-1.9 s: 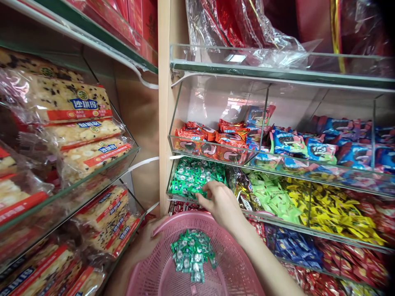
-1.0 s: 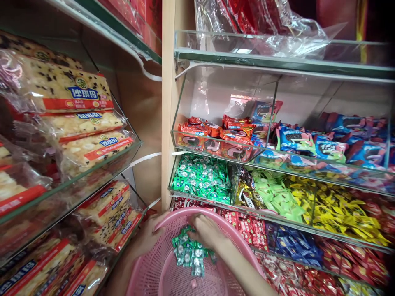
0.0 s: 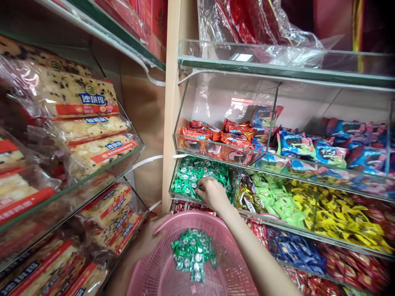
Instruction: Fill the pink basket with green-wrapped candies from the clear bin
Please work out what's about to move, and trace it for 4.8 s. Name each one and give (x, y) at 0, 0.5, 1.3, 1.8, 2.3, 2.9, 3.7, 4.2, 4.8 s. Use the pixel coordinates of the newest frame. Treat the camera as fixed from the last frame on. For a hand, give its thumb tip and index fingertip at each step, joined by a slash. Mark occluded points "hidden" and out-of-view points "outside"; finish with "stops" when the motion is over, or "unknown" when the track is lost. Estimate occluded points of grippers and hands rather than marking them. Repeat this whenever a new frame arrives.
green-wrapped candy: hidden hidden hidden hidden hidden (187, 185) (193, 204) (192, 234) hidden
right hand: (197, 191)/(198, 186) (202, 193)/(200, 197) unknown

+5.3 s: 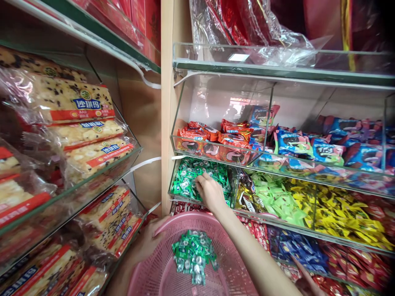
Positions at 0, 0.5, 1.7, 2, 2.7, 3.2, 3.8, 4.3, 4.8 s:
green-wrapped candy: (196, 183) (199, 190) (202, 232) hidden hidden hidden hidden hidden hidden
green-wrapped candy: hidden hidden hidden hidden (194, 189) (196, 187) (200, 237) hidden hidden
right hand: (198, 182)/(197, 184) (202, 191)/(196, 191) (204, 227)/(202, 228) (197, 197)/(196, 201) (197, 187)/(195, 189) (197, 182)/(198, 189) (201, 240)/(208, 246) (199, 233)/(202, 237) (208, 187)/(208, 185)

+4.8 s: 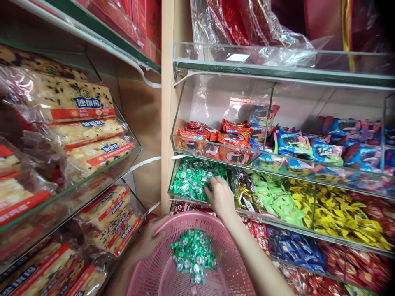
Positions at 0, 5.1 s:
right hand: (208, 186)/(207, 184) (209, 233)/(209, 237)

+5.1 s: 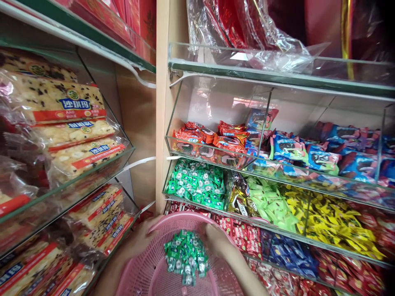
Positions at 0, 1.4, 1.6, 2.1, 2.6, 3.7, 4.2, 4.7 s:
green-wrapped candy: hidden (182, 189) (181, 218) hidden hidden hidden hidden hidden
right hand: (202, 234)/(202, 238) (183, 189)/(182, 192) (184, 215)/(186, 220) (200, 233)/(197, 234) (199, 187)/(203, 187) (194, 191)/(198, 191) (200, 239)/(200, 233) (188, 227)/(191, 226)

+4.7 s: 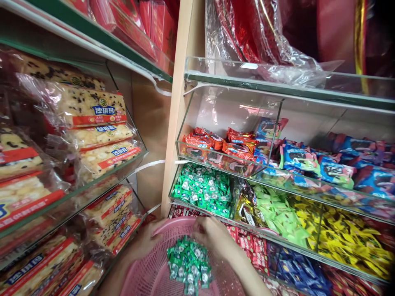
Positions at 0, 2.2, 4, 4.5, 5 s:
pink plastic basket: (185, 270) (185, 265) hidden hidden (189, 259)
right hand: (194, 232)/(196, 232) (195, 201)/(196, 201) (199, 240)/(199, 247) (198, 252)/(200, 245) (191, 258)/(195, 259)

